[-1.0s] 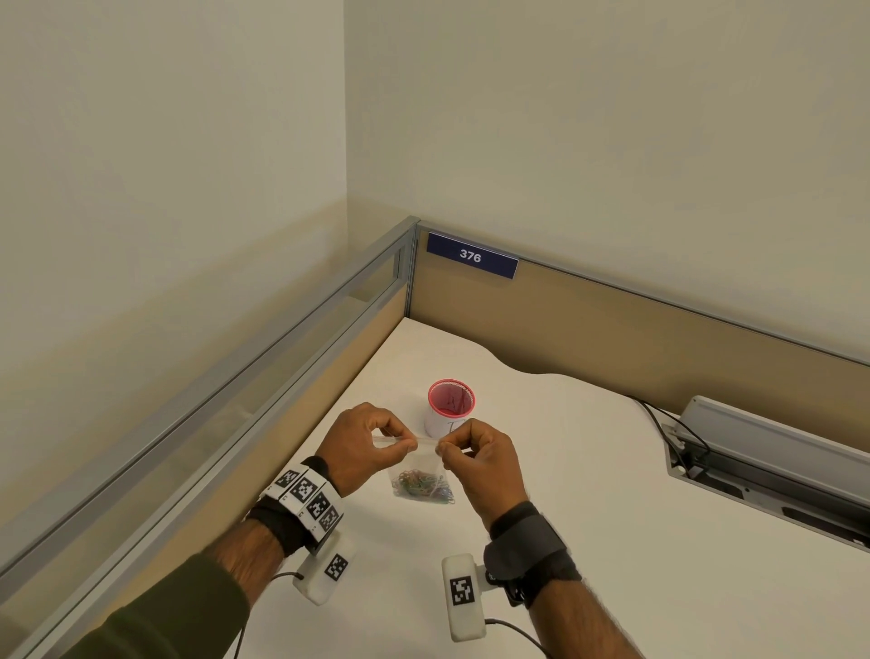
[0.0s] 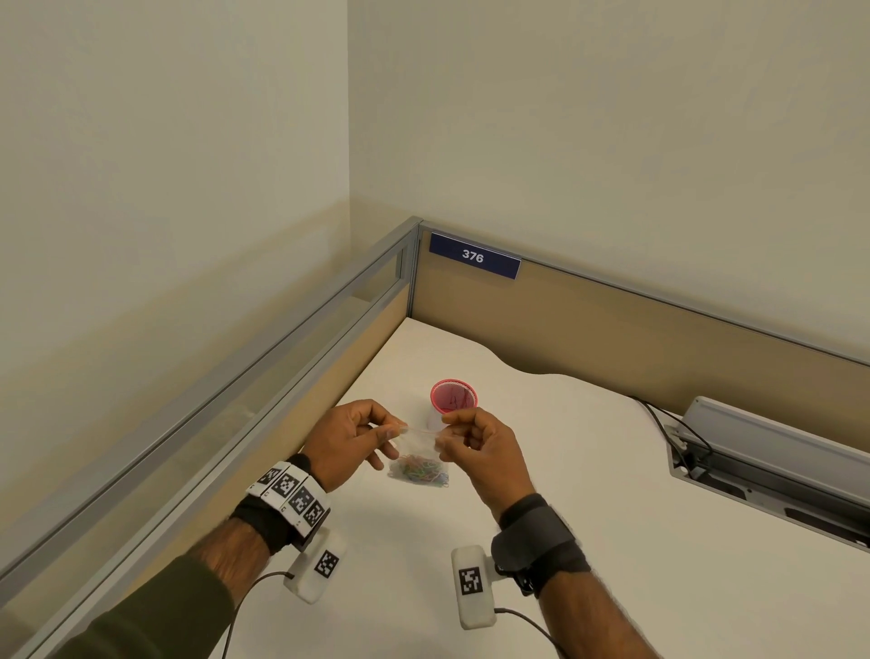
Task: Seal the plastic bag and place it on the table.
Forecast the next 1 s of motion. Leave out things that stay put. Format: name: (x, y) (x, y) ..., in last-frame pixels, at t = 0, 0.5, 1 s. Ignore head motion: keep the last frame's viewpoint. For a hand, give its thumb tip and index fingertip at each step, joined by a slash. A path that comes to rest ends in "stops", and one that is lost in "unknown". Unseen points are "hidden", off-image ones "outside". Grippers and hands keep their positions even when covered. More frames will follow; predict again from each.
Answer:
clear plastic bag of colored paper clips: (419, 459) (418, 464) (392, 451)
left hand: (395, 425)/(392, 430) (383, 429)/(384, 434) (374, 431)/(375, 474)
right hand: (443, 440)/(443, 427) (435, 435)/(432, 436) (418, 427)/(410, 424)

